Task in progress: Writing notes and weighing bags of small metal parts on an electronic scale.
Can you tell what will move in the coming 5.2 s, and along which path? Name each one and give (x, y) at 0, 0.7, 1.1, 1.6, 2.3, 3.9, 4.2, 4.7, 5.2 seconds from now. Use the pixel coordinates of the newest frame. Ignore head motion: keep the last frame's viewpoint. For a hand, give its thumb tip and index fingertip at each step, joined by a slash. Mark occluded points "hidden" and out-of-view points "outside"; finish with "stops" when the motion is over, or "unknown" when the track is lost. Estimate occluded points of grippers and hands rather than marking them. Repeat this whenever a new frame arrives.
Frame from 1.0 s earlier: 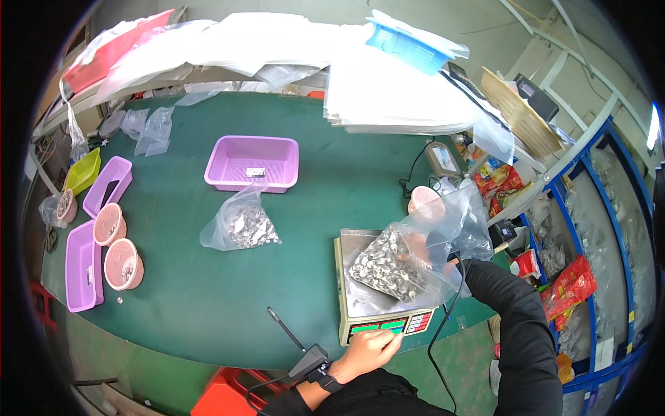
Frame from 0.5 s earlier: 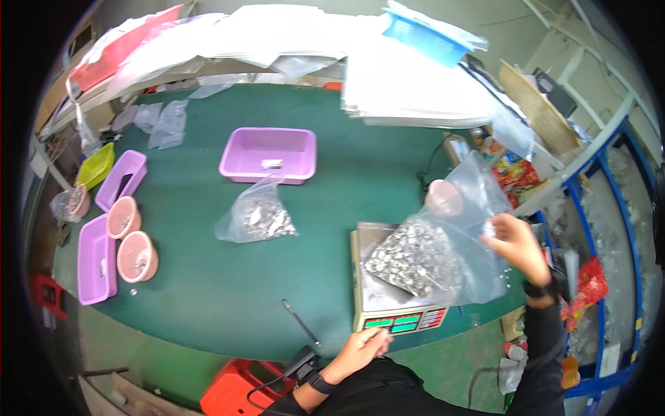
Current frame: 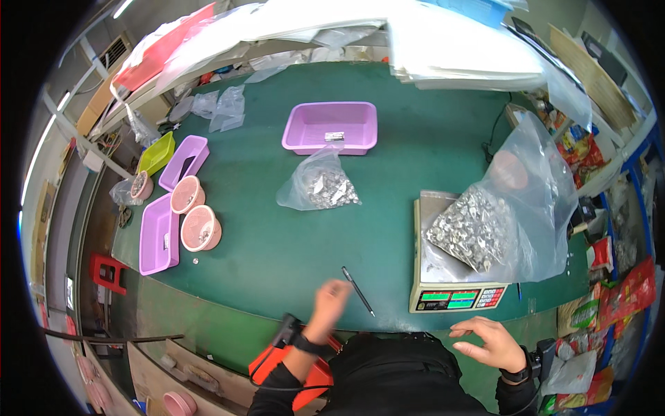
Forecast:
black pen: (359, 291) (359, 291) (359, 291) (359, 291) (359, 291) hidden (522, 332) (517, 187) (502, 189)
left hand: (343, 288)/(345, 291) (369, 303)/(369, 292) (382, 308)/(378, 308) (385, 308)/(378, 305) (374, 312)/(372, 309) (402, 356)/(401, 360) (454, 351)/(449, 346) (451, 338)/(445, 333) (453, 349)/(448, 352)
right hand: (455, 347)/(456, 329) (480, 344)/(479, 339) (488, 344)/(487, 341) (483, 363)/(479, 364) (477, 357)/(473, 358) (482, 344)/(476, 340) (517, 320)/(500, 322) (522, 183)/(523, 179) (504, 182)/(502, 178)

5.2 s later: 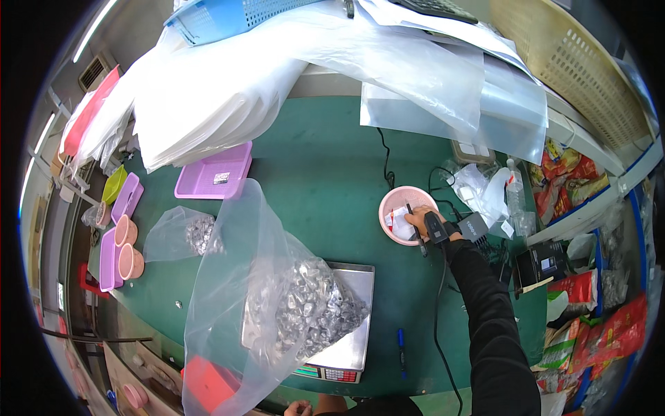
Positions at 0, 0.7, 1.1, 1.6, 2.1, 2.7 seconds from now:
black pen: (417, 231) (429, 227) (435, 322) (449, 318) (433, 300) (436, 302)
white paper slip: (403, 225) (419, 220) (408, 335) (391, 353) (369, 373) (342, 386)
left hand: (310, 407)/(306, 406) (328, 400)/(326, 396) (384, 348)/(378, 337) (373, 358)/(375, 364) (354, 379)/(357, 383) (328, 392)/(331, 397)
right hand: (415, 224)/(412, 219) (437, 221)/(439, 215) (427, 321)/(434, 313) (444, 319)/(442, 317) (433, 304)/(439, 298) (399, 349)/(406, 349)

